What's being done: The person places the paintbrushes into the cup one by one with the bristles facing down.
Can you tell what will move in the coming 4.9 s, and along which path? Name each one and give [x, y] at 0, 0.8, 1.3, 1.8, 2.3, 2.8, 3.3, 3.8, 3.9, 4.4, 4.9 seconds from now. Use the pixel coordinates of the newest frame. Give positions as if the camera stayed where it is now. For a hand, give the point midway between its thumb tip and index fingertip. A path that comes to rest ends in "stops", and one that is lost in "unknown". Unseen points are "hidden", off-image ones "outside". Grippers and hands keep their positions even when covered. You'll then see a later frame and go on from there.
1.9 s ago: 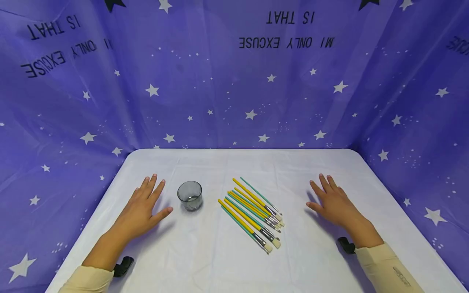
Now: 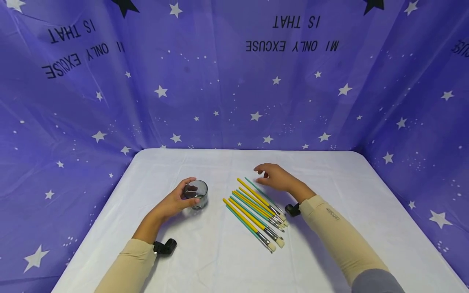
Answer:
thin teal paintbrush: [265, 195] [265, 195] [265, 195] [264, 195] [264, 192] [262, 183] [256, 181] [246, 180] [245, 181] [236, 176] [230, 170]
right hand: [255, 177] [247, 177] [247, 181] [248, 181] [248, 175] [245, 166] [243, 157] [239, 154] [238, 154] [237, 149] [237, 143]

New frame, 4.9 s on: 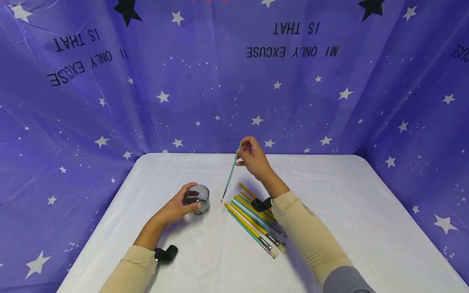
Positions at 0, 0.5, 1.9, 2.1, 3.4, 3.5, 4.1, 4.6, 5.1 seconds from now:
thin teal paintbrush: [231, 174] [224, 166] [201, 183] [201, 183] stops
right hand: [238, 147] [234, 143] [204, 161] [202, 161] [228, 174] [231, 175] [241, 181] [240, 187] [241, 186]

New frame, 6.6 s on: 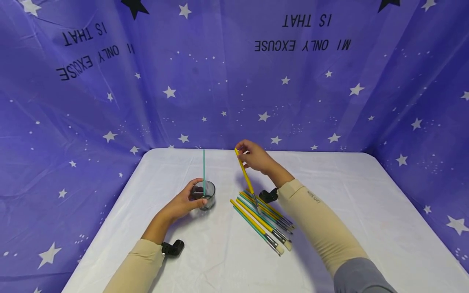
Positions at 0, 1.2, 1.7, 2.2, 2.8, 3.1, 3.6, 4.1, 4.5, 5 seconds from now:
thick yellow paintbrush: [248, 181] [220, 159] [210, 173] stops
right hand: [236, 153] [228, 130] [214, 147] [210, 148] [208, 148] [213, 151] [230, 161] [241, 176] [246, 187] [248, 191]

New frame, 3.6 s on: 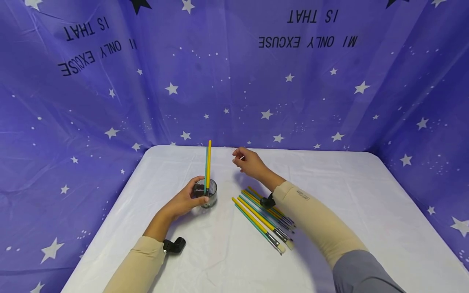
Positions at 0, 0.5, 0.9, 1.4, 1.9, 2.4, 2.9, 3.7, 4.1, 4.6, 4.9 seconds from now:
slim yellow paintbrush: [270, 206] [270, 206] [270, 206] [270, 206] [272, 206] [271, 204] [270, 201] [259, 188] [248, 178] [236, 167] [228, 160]
right hand: [232, 159] [243, 174] [248, 185] [250, 189] [250, 191] [251, 190] [251, 184] [243, 166] [238, 151] [236, 138] [234, 132]

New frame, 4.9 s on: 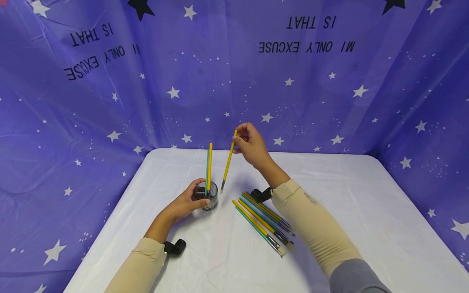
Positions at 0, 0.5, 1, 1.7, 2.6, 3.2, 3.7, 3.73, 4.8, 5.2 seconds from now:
slim yellow paintbrush: [229, 162] [222, 163] [216, 174] [213, 177] stops
right hand: [234, 134] [230, 137] [219, 149] [214, 154] [230, 173] [246, 191] [249, 195] [249, 195] [249, 195] [250, 189]

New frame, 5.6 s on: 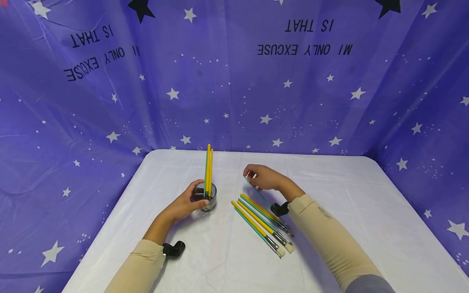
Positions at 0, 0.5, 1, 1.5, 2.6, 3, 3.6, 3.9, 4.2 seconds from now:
teal paintbrush: [264, 200] [255, 195] [245, 188] [234, 179] [216, 174] [214, 177] stops
right hand: [246, 180] [240, 173] [239, 161] [231, 151] [218, 150] [214, 156] [219, 158] [227, 168] [234, 178]

